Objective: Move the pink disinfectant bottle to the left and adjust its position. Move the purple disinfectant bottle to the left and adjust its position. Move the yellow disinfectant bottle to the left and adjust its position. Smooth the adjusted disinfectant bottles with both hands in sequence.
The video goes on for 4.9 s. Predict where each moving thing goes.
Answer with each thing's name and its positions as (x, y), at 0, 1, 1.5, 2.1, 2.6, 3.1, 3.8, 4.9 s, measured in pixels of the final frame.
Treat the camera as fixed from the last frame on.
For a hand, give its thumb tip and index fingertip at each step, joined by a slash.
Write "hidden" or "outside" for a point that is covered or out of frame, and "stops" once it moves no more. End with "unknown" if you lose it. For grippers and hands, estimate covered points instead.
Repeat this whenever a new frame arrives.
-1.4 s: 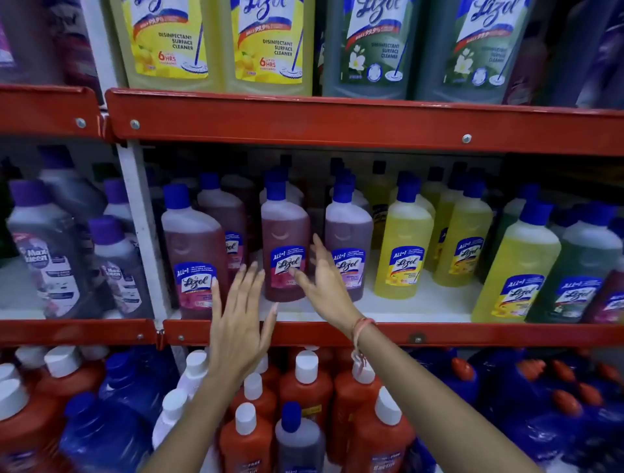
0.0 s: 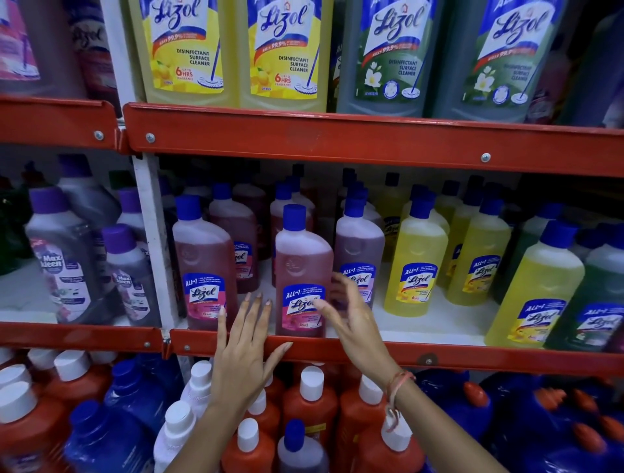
pink Lizol disinfectant bottle: (303, 278) (302, 279) (302, 279) (302, 279) (302, 279) (302, 279) (290, 277) (285, 277)
purple Lizol disinfectant bottle: (358, 257) (366, 278) stops
yellow Lizol disinfectant bottle: (416, 261) (416, 261) (416, 261) (419, 262) (431, 289) (439, 285) stops
left hand: (287, 338)/(265, 303) (286, 338)/(265, 303) (286, 338)/(264, 306) (286, 339)/(266, 306) (279, 342)/(260, 310) (268, 323)/(265, 300) (251, 298)/(272, 282) (347, 302)/(343, 274)
right hand: (314, 299)/(329, 275) (358, 308)/(372, 282) (381, 303)/(385, 282) (404, 284)/(415, 271) (419, 316)/(423, 301) (425, 300)/(415, 297) (305, 292)/(310, 286) (383, 300)/(399, 274)

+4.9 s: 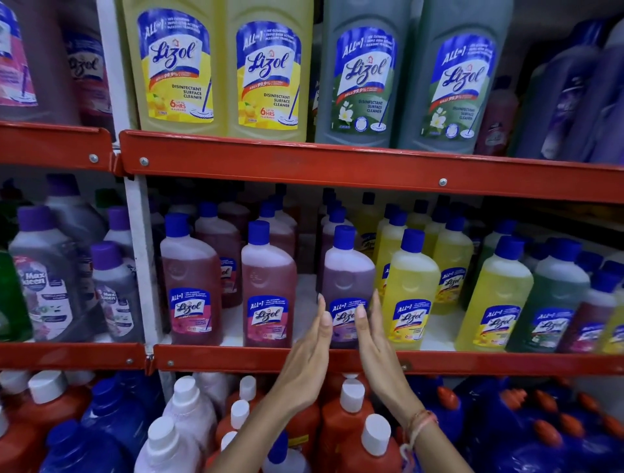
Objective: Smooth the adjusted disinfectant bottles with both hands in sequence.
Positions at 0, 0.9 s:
left hand: (326, 311)/(323, 286) (339, 318)/(342, 302)
right hand: (359, 309)/(374, 285) (416, 306)/(391, 301)

